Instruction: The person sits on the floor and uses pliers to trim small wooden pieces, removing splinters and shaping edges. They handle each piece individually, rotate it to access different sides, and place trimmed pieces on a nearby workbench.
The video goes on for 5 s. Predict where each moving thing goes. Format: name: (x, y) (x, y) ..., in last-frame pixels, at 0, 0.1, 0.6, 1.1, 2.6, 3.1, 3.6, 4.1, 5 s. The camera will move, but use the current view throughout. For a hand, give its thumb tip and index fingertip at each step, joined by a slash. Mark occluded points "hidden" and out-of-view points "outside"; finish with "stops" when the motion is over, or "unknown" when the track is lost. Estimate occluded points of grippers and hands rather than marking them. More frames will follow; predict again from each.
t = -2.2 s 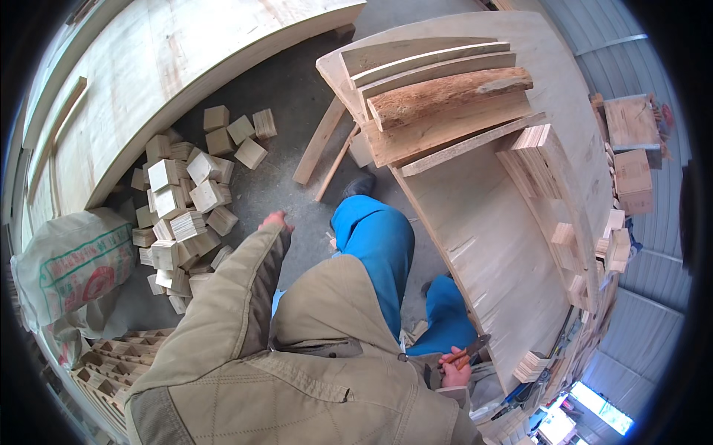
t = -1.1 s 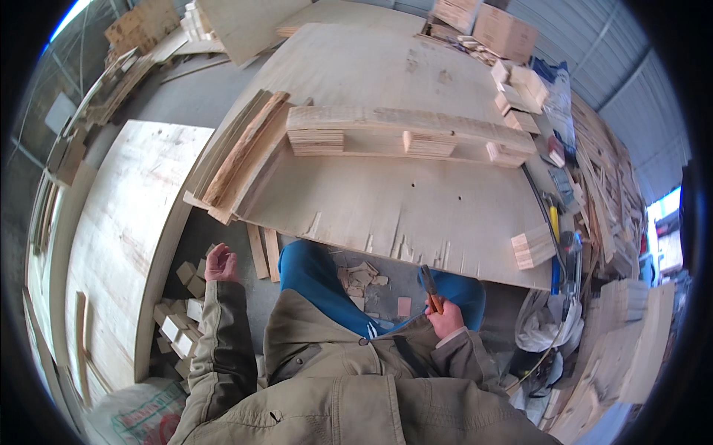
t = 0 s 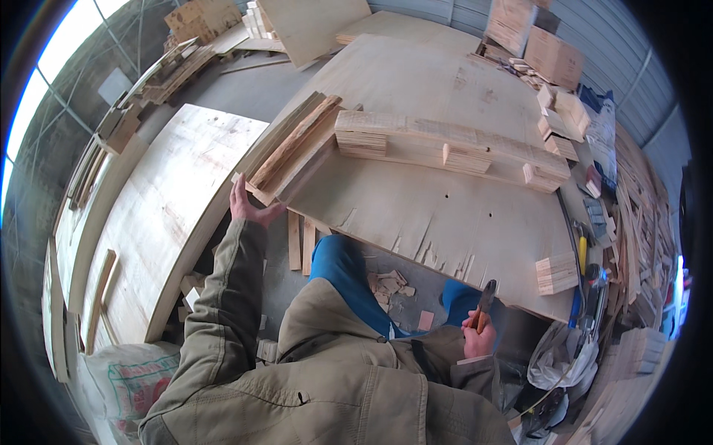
orange-handled pliers: (483, 307) (487, 305) (503, 290) (508, 258) (502, 261) (501, 260) (511, 271) (508, 276) (521, 253)
flat wooden slat: (276, 132) (276, 132) (279, 127) (282, 128) (255, 131) (351, 167) (435, 266) (436, 278) (467, 259)
left hand: (280, 207)/(239, 174) (274, 201)/(235, 167) (265, 164)/(240, 148) (265, 165)/(250, 153) (227, 161)/(222, 160) (292, 208)/(303, 212) (373, 272)/(375, 273) (385, 276)/(395, 273) (447, 237)/(469, 232)
right hand: (466, 326)/(470, 314) (467, 324)/(472, 313) (488, 308)/(490, 297) (503, 274)/(506, 266) (500, 282)/(502, 270) (478, 282)/(485, 270) (485, 273)/(490, 267) (483, 275)/(489, 268) (487, 257)/(500, 244)

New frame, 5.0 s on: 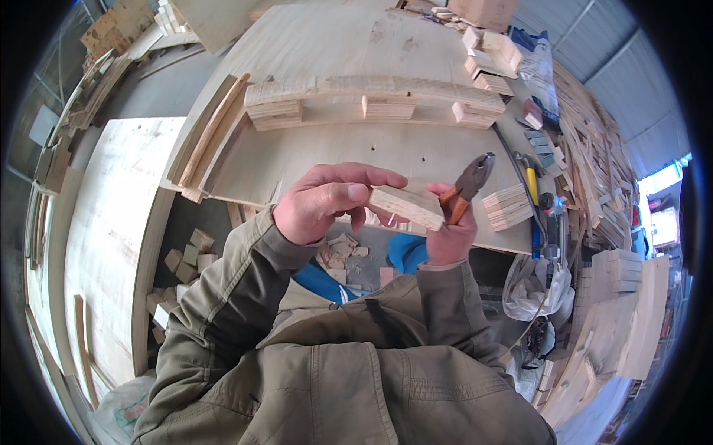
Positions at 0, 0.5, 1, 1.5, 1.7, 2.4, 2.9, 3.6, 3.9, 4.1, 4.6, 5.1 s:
orange-handled pliers: (462, 192) (474, 201) (454, 242) (442, 235) (424, 237) (392, 245) (393, 243) (390, 238) (394, 227) (394, 228) (397, 222) (403, 231)
flat wooden slat: (403, 208) (460, 171) (369, 222) (331, 257) (333, 258) stops
left hand: (364, 190)/(395, 179) (394, 224)/(402, 159) (318, 253)/(332, 210) (294, 295)/(299, 251) (300, 299)/(300, 252) (303, 297)/(302, 249) (302, 301)/(301, 251) (303, 295)/(305, 250) stops
right hand: (425, 203)/(437, 186) (432, 198)/(447, 186) (427, 255)/(431, 244) (424, 274)/(438, 239) (419, 272)/(438, 231) (407, 277)/(406, 242) (409, 275)/(406, 241) (406, 269)/(402, 232) (407, 261)/(404, 224) (409, 261)/(406, 223) (412, 259)/(409, 219) (409, 269)/(417, 231)

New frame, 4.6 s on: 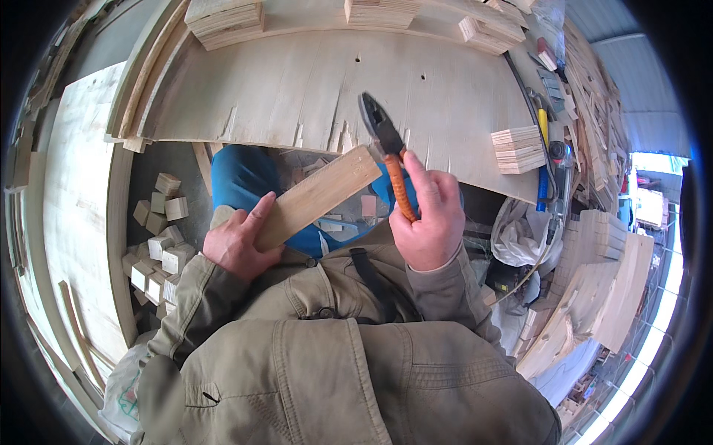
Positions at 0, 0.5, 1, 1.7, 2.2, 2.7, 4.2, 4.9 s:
orange-handled pliers: (391, 156) (396, 165) (393, 177) (408, 182) (420, 202) (397, 211) (402, 220) (403, 204)
flat wooden slat: (312, 199) (312, 200) (311, 200) (289, 209) (285, 197) (286, 197) (297, 206) (272, 184)
left hand: (275, 248)/(273, 193) (276, 247)/(272, 193) (275, 251)/(271, 193) (258, 230)/(251, 223) (247, 221)/(239, 212) (248, 220)/(239, 215) (267, 233)/(255, 200) (249, 224)/(247, 218)
right hand: (408, 204)/(409, 155) (402, 213)/(415, 168) (395, 219)/(410, 194) (405, 226)/(413, 219) (419, 236)/(413, 230) (410, 237)/(404, 225) (408, 225)/(416, 229) (414, 233)/(403, 222)

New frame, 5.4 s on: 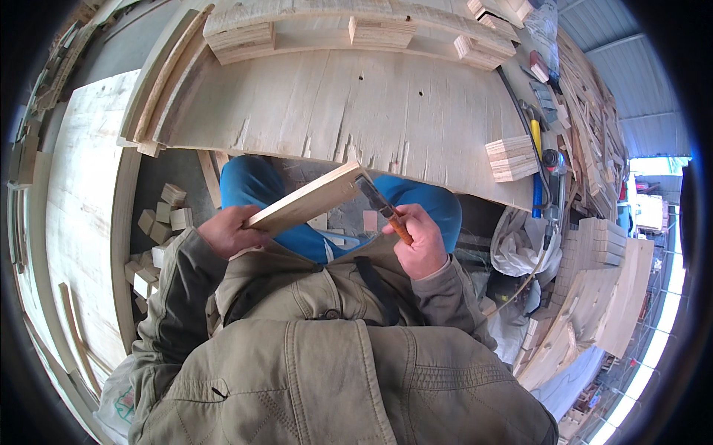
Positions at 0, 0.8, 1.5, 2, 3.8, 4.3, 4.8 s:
orange-handled pliers: (387, 211) (393, 209) (393, 213) (400, 206) (383, 214) stops
flat wooden slat: (299, 207) (296, 216) (292, 224) (296, 233) hidden (299, 200) (299, 200)
left hand: (266, 237)/(268, 231) (270, 235)/(264, 228) (266, 239)/(258, 230) (271, 249)/(271, 245) unknown
right hand: (405, 239)/(392, 222) (416, 226)/(405, 219) (420, 225)/(418, 223) (423, 211)/(425, 212) (393, 257)/(386, 248) stops

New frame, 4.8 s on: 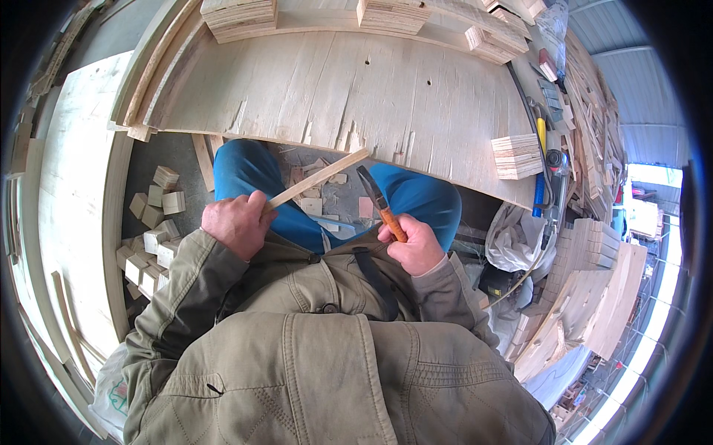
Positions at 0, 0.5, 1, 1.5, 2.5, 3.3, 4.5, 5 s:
left hand: (273, 216)/(255, 212) (275, 212)/(257, 208) (275, 210)/(261, 204) (274, 206)/(266, 202) (275, 207)/(262, 201) stops
right hand: (390, 246)/(386, 238) (391, 244)/(391, 242) (390, 244)/(391, 243) (391, 255)/(394, 253) (385, 256)/(381, 247) (392, 261)/(381, 250) (386, 260)/(379, 250) (387, 259)/(377, 246)

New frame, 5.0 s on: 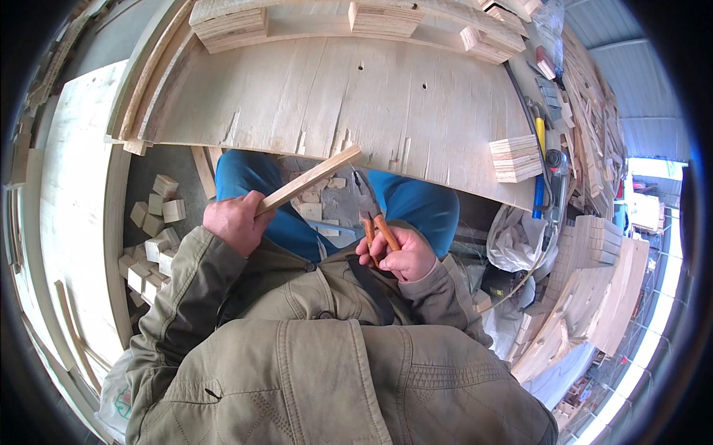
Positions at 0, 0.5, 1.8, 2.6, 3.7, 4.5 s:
orange-handled pliers: (372, 214) (372, 213) (372, 209) (388, 202) (374, 178) (369, 177)
flat wooden slat: (289, 191) (291, 192) (292, 187) (286, 208) (293, 209) (292, 210)
left hand: (271, 214)/(259, 207) (270, 217)/(259, 205) (272, 213)/(256, 205) (268, 209)/(267, 214) (284, 246)/(257, 224) (281, 246)/(257, 221)
right hand: (385, 267)/(375, 253) (386, 265)/(374, 253) (383, 263)/(374, 251) (394, 256)/(379, 236) (402, 203)/(400, 193) (397, 202)/(394, 194)

